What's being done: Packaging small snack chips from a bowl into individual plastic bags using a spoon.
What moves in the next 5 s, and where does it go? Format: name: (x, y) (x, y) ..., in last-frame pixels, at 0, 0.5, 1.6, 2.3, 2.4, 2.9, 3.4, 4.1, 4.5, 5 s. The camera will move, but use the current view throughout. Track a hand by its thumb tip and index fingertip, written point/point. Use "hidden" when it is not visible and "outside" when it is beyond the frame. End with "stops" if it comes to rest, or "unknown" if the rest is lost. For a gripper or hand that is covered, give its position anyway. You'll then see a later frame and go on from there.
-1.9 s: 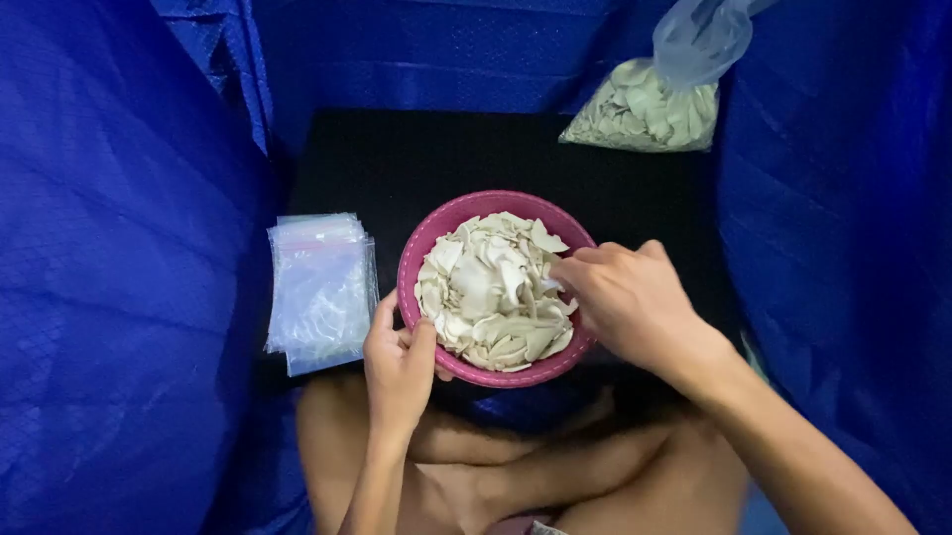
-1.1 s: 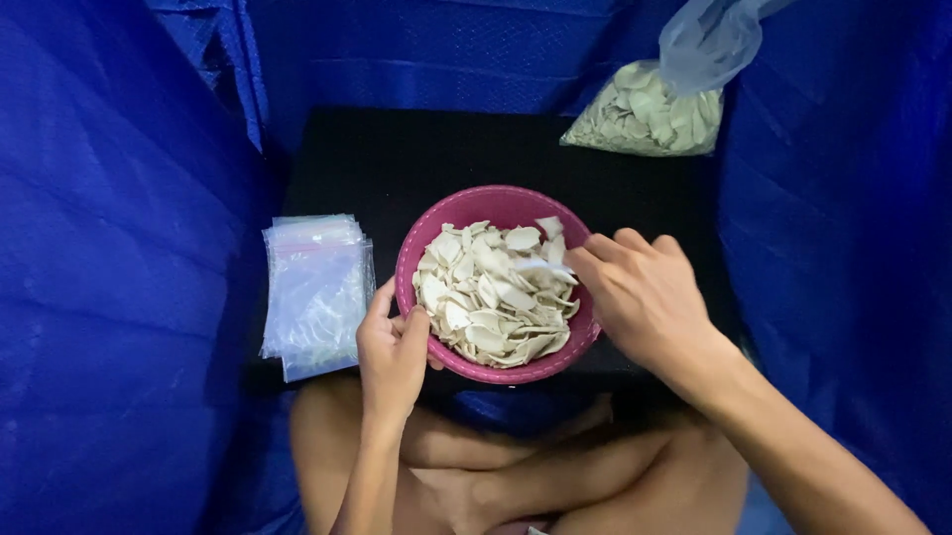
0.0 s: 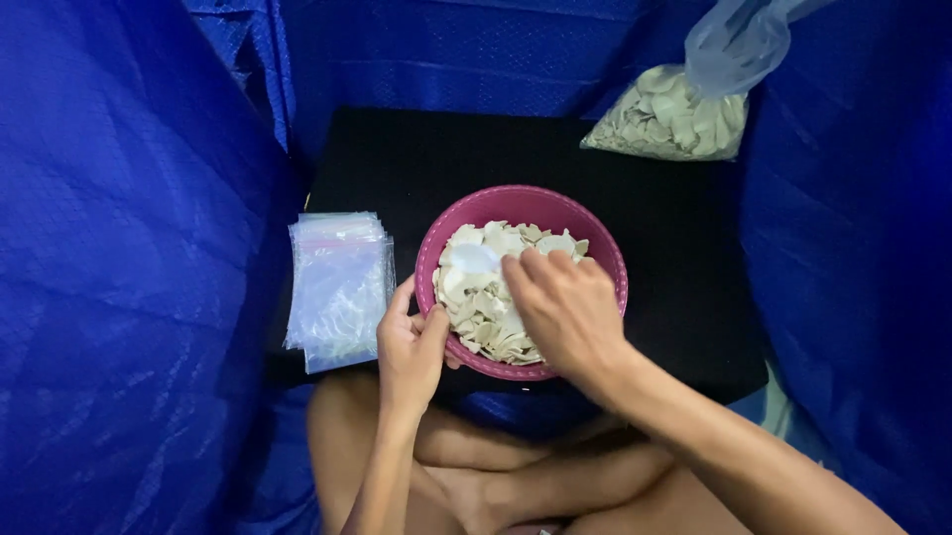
white plastic spoon: (483, 260) (571, 235) (569, 238) (546, 308) (573, 310) (614, 296) (611, 265) (620, 303) (638, 304) (604, 277)
left hand: (439, 312)/(430, 274) (442, 314)/(432, 277) (454, 343)/(435, 298) (459, 340)/(439, 295) (458, 341)/(435, 294) (454, 334)/(437, 287) stops
right hand: (523, 277)/(510, 268) (608, 265)/(594, 245) (613, 261)/(602, 242) (600, 333)/(566, 295) (634, 328)/(594, 299) (657, 318)/(659, 276) (622, 265)/(615, 247) (645, 309)/(630, 305) (663, 309)/(648, 305) (606, 282)/(589, 273)

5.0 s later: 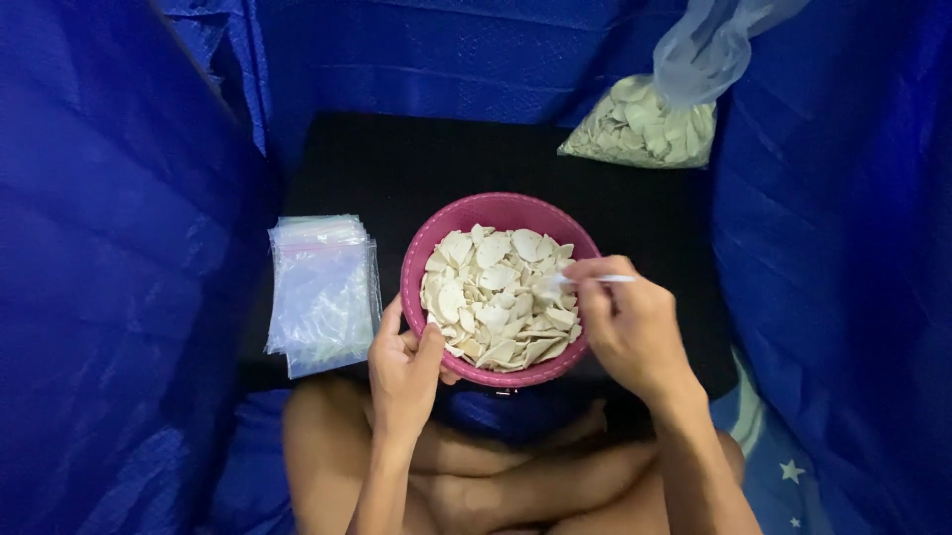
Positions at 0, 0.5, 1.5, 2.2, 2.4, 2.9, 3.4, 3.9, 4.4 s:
white plastic spoon: (586, 279) (535, 233) (504, 260) (554, 309) (527, 324) (505, 268) (492, 296) (495, 281) (575, 286)
left hand: (435, 333)/(420, 289) (435, 331)/(419, 287) (439, 328)/(421, 287) (414, 285)/(414, 252) (416, 283)/(414, 252) (416, 288)/(416, 253) stops
right hand: (588, 285)/(572, 275) (541, 244)/(531, 226) (498, 262)/(478, 258) (555, 318)/(531, 301) (527, 339)/(504, 318) (509, 277)/(485, 264) (485, 303)/(464, 293) (494, 288)/(470, 278) (580, 297)/(563, 285)

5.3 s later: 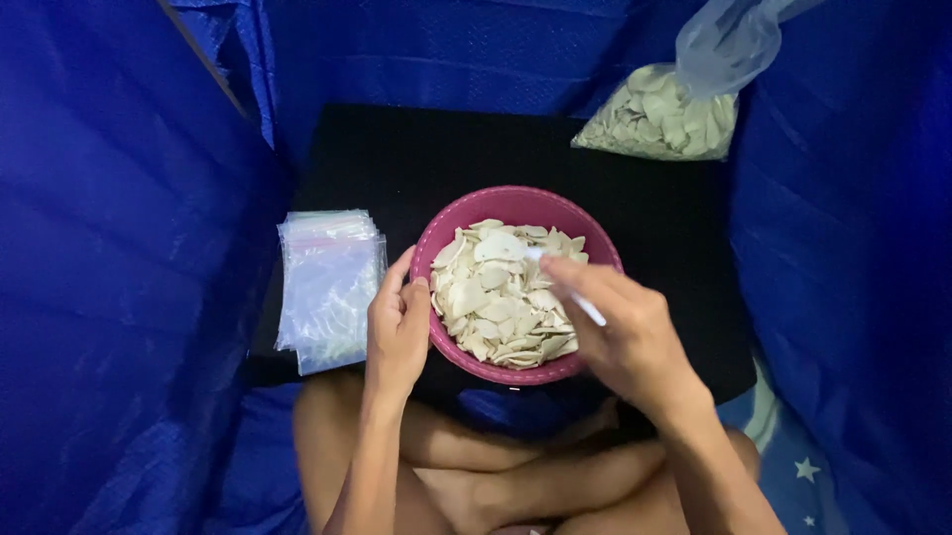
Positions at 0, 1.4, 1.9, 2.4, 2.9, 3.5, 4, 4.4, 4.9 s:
pink plastic bowl of chips: (516, 285) (516, 281) (516, 280) (518, 279) (524, 275) (669, 283) (702, 297) (693, 296) (690, 296)
white plastic spoon: (562, 282) (616, 301) (599, 310) (542, 313) (595, 289) (764, 302) (731, 310) (803, 299) (779, 309)
left hand: (423, 286)/(421, 250) (420, 282)/(418, 248) (421, 281)/(420, 244) (424, 283)/(422, 246) (437, 286)/(451, 285) (591, 299)/(595, 305) (634, 308)/(626, 296) (615, 311)/(588, 272) (613, 312)/(580, 270)
right hand: (557, 289)/(536, 275) (619, 309)/(600, 295) (604, 318)/(580, 305) (540, 320)/(516, 311) (602, 294)/(589, 285) (786, 305)/(765, 291) (743, 318)/(735, 313) (826, 303)/(818, 293) (787, 312)/(792, 298)

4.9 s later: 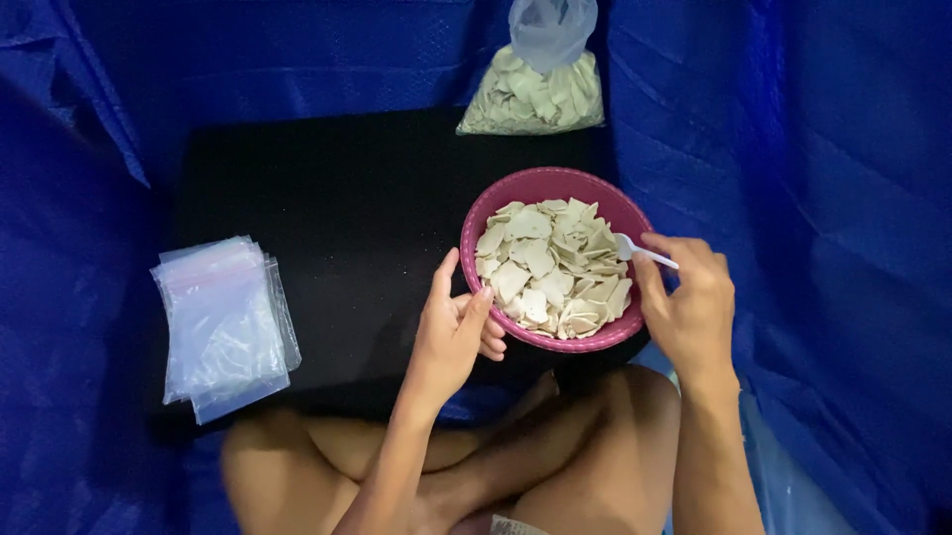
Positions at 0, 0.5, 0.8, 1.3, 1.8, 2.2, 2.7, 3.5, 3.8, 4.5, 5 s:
small clear zip bag: hidden hidden hidden hidden (194, 355) (75, 365) (41, 402) (298, 333) (334, 284) (340, 378) (352, 368)
left hand: (484, 291)/(453, 256) (487, 292)/(459, 253) (476, 291)/(451, 252) (221, 372)/(214, 354) (228, 382)/(228, 384) (15, 402)/(32, 405) outside (233, 374)/(130, 330) (267, 372)/(191, 331) (332, 371)/(299, 305) (348, 341)/(305, 289)
right hand: (638, 254)/(639, 240) (651, 277)/(675, 238) (683, 284)/(733, 254) (285, 374)/(264, 368) (245, 370)/(236, 361) (246, 380)/(238, 376) (246, 357)/(233, 334) (346, 314)/(344, 303) (374, 293)/(374, 275) (358, 359)/(347, 315) (374, 334)/(381, 279)

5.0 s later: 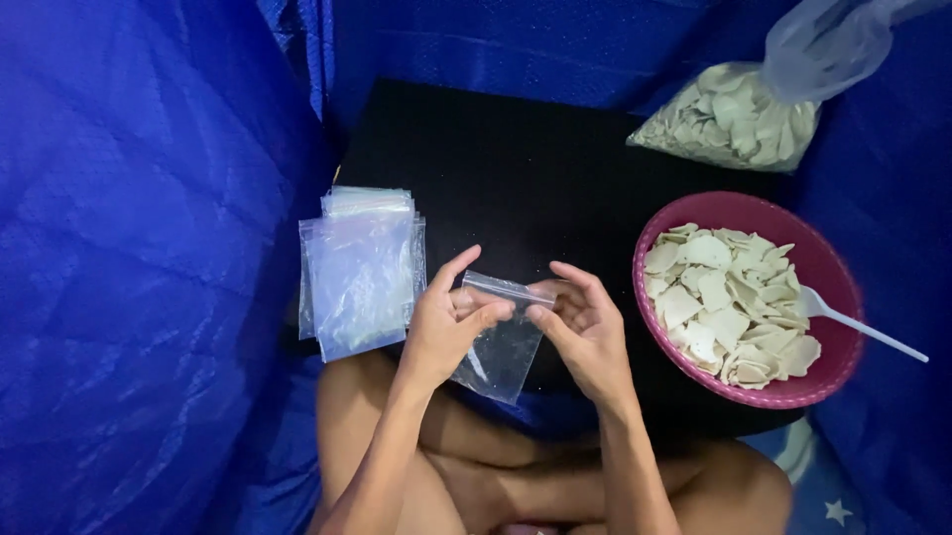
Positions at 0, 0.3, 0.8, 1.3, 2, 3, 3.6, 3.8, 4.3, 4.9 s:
small clear zip bag: (498, 337) (500, 343) (493, 384) (513, 405) (519, 420) (530, 302) (529, 311) stops
left hand: (505, 311)/(477, 249) (513, 318)/(486, 258) (479, 303)/(516, 323) (530, 342)/(519, 357) (539, 343)/(529, 360) (476, 302)/(480, 285) (488, 316)/(460, 281) (499, 320)/(464, 281) (495, 315)/(458, 274) (494, 319)/(452, 275)
right hand: (528, 313)/(551, 263) (519, 319)/(519, 294) (536, 322)/(528, 337) (562, 356)/(544, 361) (560, 371)/(566, 399) (571, 344)/(590, 279) (567, 342)/(557, 317) (558, 344)/(549, 320) (566, 351)/(557, 328) (576, 354)/(566, 337)

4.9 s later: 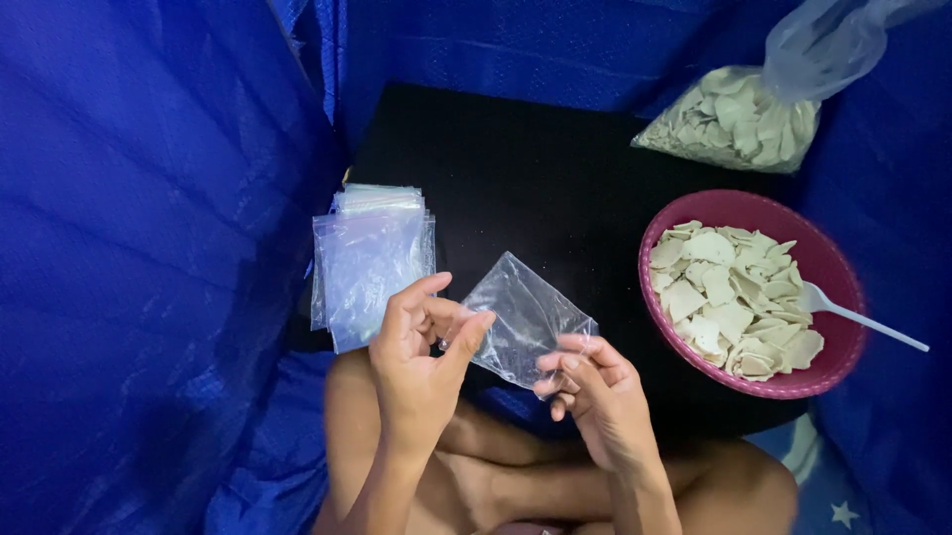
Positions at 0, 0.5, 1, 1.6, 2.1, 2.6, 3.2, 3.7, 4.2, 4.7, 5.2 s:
white plastic spoon: (854, 315) (854, 315) (854, 315) (854, 315) (854, 315) (869, 311) (819, 262) (778, 269) (739, 263) stops
small clear zip bag: (522, 321) (524, 322) (519, 341) (543, 359) (562, 354) (609, 330) (609, 322) (589, 317) (584, 315) (579, 311) (574, 311)
left hand: (490, 324)/(448, 279) (479, 318)/(446, 272) (560, 406)/(575, 301) (565, 421)/(567, 362) (569, 408)/(563, 343) (608, 364)/(635, 287) (610, 372)/(628, 274) (594, 368)/(610, 265) (589, 366)/(604, 263) (585, 364)/(596, 258) (581, 363)/(590, 257)
right hand: (573, 358)/(563, 341) (574, 356)/(574, 318) (573, 383)/(562, 343) (574, 366)/(593, 302) (588, 360)/(608, 303) (858, 318)/(870, 289) (889, 299)/(867, 283) (831, 282)/(809, 282) (778, 270)/(769, 269) (815, 282)/(799, 281) (793, 286)/(774, 282)

